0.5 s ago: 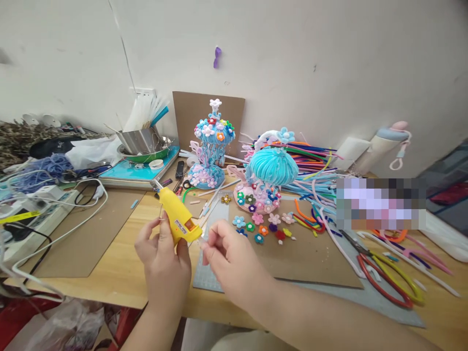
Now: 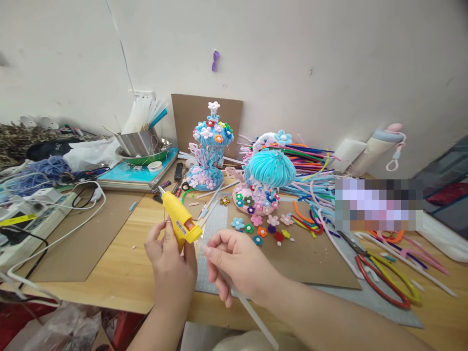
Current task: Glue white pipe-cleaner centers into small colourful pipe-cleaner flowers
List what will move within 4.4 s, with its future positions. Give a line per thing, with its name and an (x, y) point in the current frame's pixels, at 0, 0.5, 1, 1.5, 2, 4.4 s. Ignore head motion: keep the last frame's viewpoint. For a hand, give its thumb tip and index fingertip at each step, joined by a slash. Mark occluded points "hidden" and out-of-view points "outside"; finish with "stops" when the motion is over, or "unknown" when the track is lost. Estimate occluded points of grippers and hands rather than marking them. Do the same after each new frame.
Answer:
yellow hot glue gun: (179, 216) (193, 232) (211, 252) (211, 249) (213, 251) hidden
long translucent glue stick: (241, 298) (205, 282) (171, 268) (182, 257) (183, 259) hidden
small white pipe-cleaner center: (279, 244) (279, 244) (279, 244) (279, 244) (283, 246) (286, 258)
right hand: (202, 248)/(210, 253) (274, 235)/(271, 238) (286, 240)/(283, 241) (293, 246)/(291, 248) (286, 247)/(286, 251) (288, 250)/(288, 257)

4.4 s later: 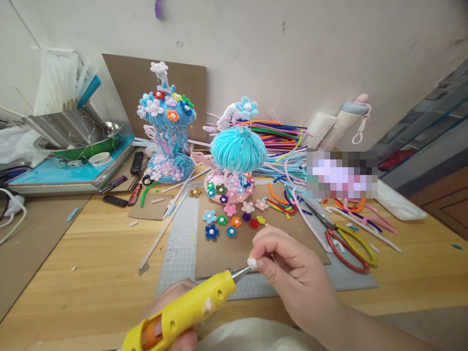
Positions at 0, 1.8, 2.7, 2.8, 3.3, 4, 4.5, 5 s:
small white pipe-cleaner center: (252, 263) (301, 205) (322, 227) (320, 228) (313, 239) (276, 252) (271, 254) (267, 255)
red pipe-cleaner flower: (254, 223) (254, 223) (258, 220) (258, 221) (260, 248) (258, 258) stops
right hand: (254, 255)/(254, 265) (299, 209)/(297, 209) (317, 229)/(311, 227) (315, 230)/(309, 229) (303, 236)/(298, 238) (279, 256)/(272, 257) (277, 257)/(268, 258) (273, 260)/(261, 259)

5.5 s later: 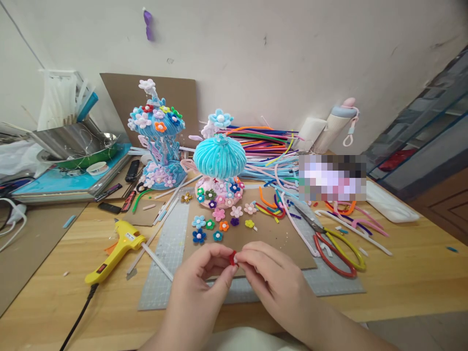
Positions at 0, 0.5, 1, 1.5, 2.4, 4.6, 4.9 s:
small white pipe-cleaner center: (236, 260) (240, 268) (241, 269) (240, 269) (232, 260) (240, 235) (240, 235)
red pipe-cleaner flower: (233, 259) (238, 268) (239, 269) (238, 269) (231, 259) (240, 235) (240, 236)
left hand: (235, 265)/(235, 259) (241, 274)/(234, 264) (238, 277)/(240, 270) (239, 276)/(236, 269) (240, 261)/(235, 258) (240, 232)/(246, 235) (290, 257)/(285, 237)
right hand: (249, 264)/(237, 263) (247, 265)/(247, 268) (249, 269)/(246, 277) (248, 269)/(245, 278) (246, 269)/(239, 271) (442, 229)/(447, 240) (307, 254)/(303, 262)

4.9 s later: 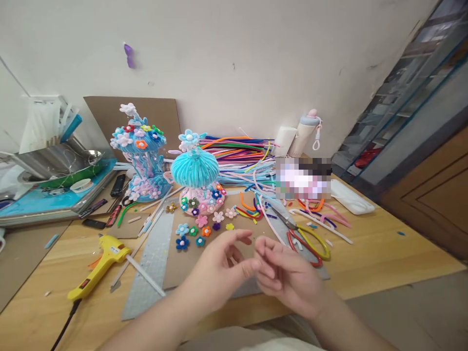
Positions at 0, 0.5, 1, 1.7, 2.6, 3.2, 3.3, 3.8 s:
long white pipe cleaner: (325, 227) (325, 227) (303, 213) (260, 256) (278, 244) (210, 290) (206, 294) (208, 299)
left hand: (251, 253)/(251, 237) (212, 280)/(200, 308) (185, 287)/(183, 307) (251, 255)/(248, 270) (270, 228)/(274, 235) (201, 297)/(205, 298) (196, 300)/(202, 301) (202, 300)/(203, 310)
right hand: (262, 248)/(262, 257) (267, 257)/(260, 253) (303, 212)/(304, 214) (275, 258)/(266, 261) (289, 250)/(283, 250) (215, 290)/(213, 303) (212, 294)/(210, 306) (214, 299)/(214, 314)

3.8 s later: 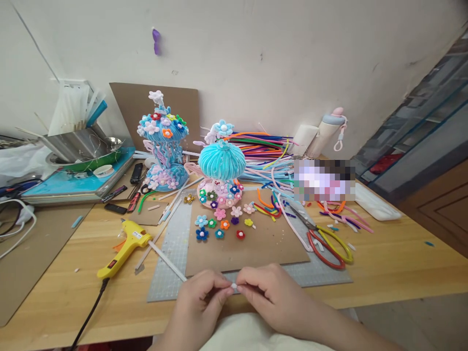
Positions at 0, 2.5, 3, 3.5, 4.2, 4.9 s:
long white pipe cleaner: (235, 287) (253, 276) (262, 224) (259, 222) (231, 254) (258, 231)
right hand: (243, 287)/(242, 302) (259, 281)/(256, 287) (255, 225)/(256, 225) (265, 227)/(262, 235) (238, 259)/(235, 264) (269, 219)/(273, 218)

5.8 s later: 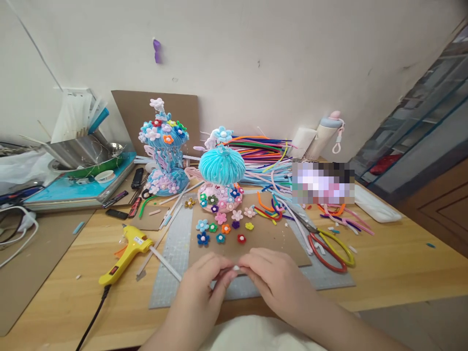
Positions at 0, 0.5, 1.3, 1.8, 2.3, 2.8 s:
left hand: (231, 272)/(237, 273) (228, 270)/(235, 278) (237, 267)/(234, 274) (240, 269)/(236, 276) (236, 267)/(239, 271) (235, 268)/(239, 271)
right hand: (244, 269)/(240, 277) (250, 264)/(247, 267) (252, 260)/(247, 266) (252, 263)/(248, 271) (250, 263)/(245, 272) (249, 266)/(246, 277)

